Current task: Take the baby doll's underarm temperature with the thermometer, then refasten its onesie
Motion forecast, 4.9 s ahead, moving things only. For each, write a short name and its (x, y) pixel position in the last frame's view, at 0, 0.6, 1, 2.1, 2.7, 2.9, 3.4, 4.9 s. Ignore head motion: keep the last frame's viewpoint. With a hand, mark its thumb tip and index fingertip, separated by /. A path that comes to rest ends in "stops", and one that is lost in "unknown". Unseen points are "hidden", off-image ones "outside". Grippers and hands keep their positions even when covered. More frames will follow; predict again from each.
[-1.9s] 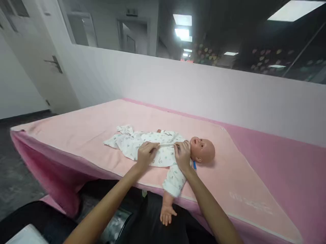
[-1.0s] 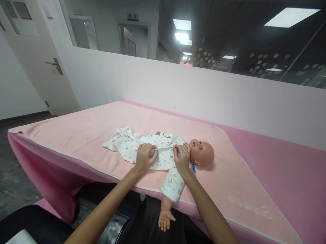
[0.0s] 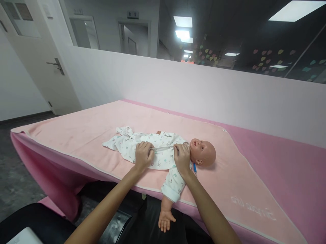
glass thermometer with blue end: (195, 169) (195, 169) (197, 176) (209, 167) (179, 136) hidden hidden hidden
white patterned baby onesie: (158, 155) (157, 153) (153, 150) (155, 154) (154, 152) (154, 153) (155, 154) (158, 155)
left hand: (151, 149)/(153, 151) (145, 134)/(147, 132) (180, 146)/(183, 147) (176, 128)/(173, 132) (180, 126)/(179, 131) (181, 128)/(180, 133) (155, 137)/(162, 138) (172, 135)/(166, 138)
right hand: (176, 147)/(173, 148) (180, 147)/(176, 146) (199, 182)/(199, 183) (219, 173)/(221, 176) (182, 138)/(183, 135) (180, 135)/(182, 134) (184, 137)/(184, 142) (210, 141)/(200, 143)

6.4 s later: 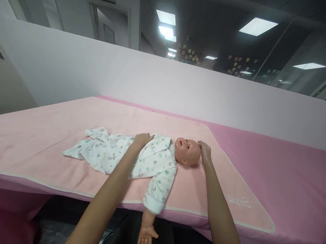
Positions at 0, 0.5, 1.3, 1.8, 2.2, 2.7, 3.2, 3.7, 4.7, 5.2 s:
glass thermometer with blue end: hidden hidden hidden hidden hidden hidden hidden (189, 133) (193, 183) (193, 183)
white patterned baby onesie: (140, 160) (140, 160) (140, 160) (140, 160) (140, 160) (137, 154) (138, 157) (134, 153) stops
left hand: (154, 136)/(149, 140) (154, 136)/(149, 140) (154, 136)/(149, 140) (154, 136)/(149, 140) (156, 133)/(157, 134) (159, 141)/(158, 148) (159, 131)/(157, 135) (151, 152)/(158, 149) (164, 142)/(167, 146) (164, 145)/(169, 145)
right hand: (197, 140)/(194, 141) (193, 143)/(186, 143) (194, 141)/(186, 142) (194, 142)/(192, 142) (194, 140)/(191, 140) (197, 140)/(195, 139) (167, 138)/(165, 140) (200, 138)/(195, 139) (166, 148)/(162, 146) (168, 149)/(164, 146)

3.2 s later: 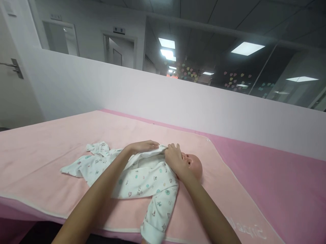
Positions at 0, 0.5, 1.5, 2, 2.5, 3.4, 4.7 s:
glass thermometer with blue end: hidden (190, 149) (197, 205) stops
white patterned baby onesie: (139, 174) (135, 170) (136, 171) (135, 172) (134, 172) stops
left hand: (160, 146)/(158, 149) (152, 168)/(159, 164) (165, 157)/(168, 161) (166, 161)/(170, 160) (165, 163)/(170, 163) (164, 160)/(168, 161) (162, 164)/(169, 160)
right hand: (168, 153)/(166, 154) (202, 154)/(197, 155) (168, 163)/(164, 161) (169, 165)/(166, 161) (167, 165)/(164, 162) stops

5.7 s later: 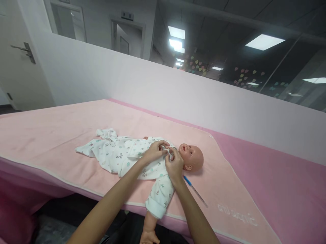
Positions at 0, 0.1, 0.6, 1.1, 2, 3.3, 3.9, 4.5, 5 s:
left hand: (166, 152)/(170, 147) (166, 152)/(171, 147) (166, 152)/(171, 149) (166, 151)/(171, 148) (168, 154)/(172, 150) (152, 154)/(155, 154) (152, 154)/(155, 155) (153, 156)/(155, 155) (153, 156)/(155, 155)
right hand: (170, 154)/(168, 148) (169, 155)/(169, 147) (170, 154)/(171, 148) (172, 151)/(170, 150) (173, 153)/(169, 150) (157, 155)/(156, 155) (159, 156)/(157, 156) (160, 159)/(159, 157) (160, 154)/(157, 154)

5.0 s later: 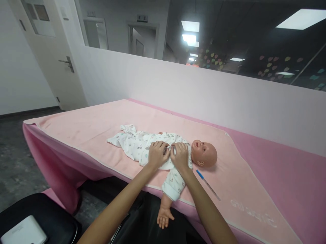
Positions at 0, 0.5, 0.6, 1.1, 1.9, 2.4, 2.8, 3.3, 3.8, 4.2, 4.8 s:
left hand: (167, 149)/(169, 148) (167, 148)/(168, 148) (167, 148)/(168, 148) (169, 148)/(169, 147) (152, 145)/(154, 145) (156, 146)/(159, 144) (158, 147)/(160, 146) (157, 149)/(159, 148) stops
right hand: (173, 147)/(171, 147) (173, 148)/(169, 148) (173, 148)/(169, 148) (174, 147)/(170, 148) (165, 150)/(162, 150) (160, 149)/(159, 150) (162, 147)/(160, 149) stops

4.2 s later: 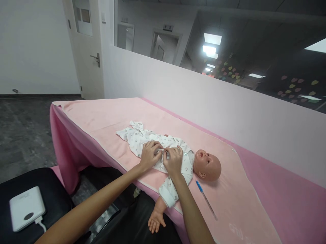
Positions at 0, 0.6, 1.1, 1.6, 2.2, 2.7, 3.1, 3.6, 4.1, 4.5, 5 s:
glass thermometer with blue end: (206, 199) (206, 199) (206, 199) (206, 199) (206, 199) (206, 199) (206, 199) (207, 199) (210, 195) (266, 185) (241, 185)
left hand: (161, 150)/(163, 150) (161, 151)/(164, 150) (160, 151)/(161, 151) (161, 148)/(162, 152) (155, 142)/(155, 143) (164, 152)/(165, 151) (159, 145)/(160, 146) (154, 142)/(155, 141) (151, 141)/(152, 139) (151, 142)/(153, 141) (150, 143)/(153, 142)
right hand: (166, 152)/(163, 151) (166, 151)/(163, 151) (167, 150)/(164, 149) (167, 150)/(164, 150) (169, 150)/(165, 150) (169, 151)/(166, 150) (168, 156)/(176, 148) (214, 209)/(211, 208) (209, 189)/(207, 195) (243, 171)/(231, 173) unknown

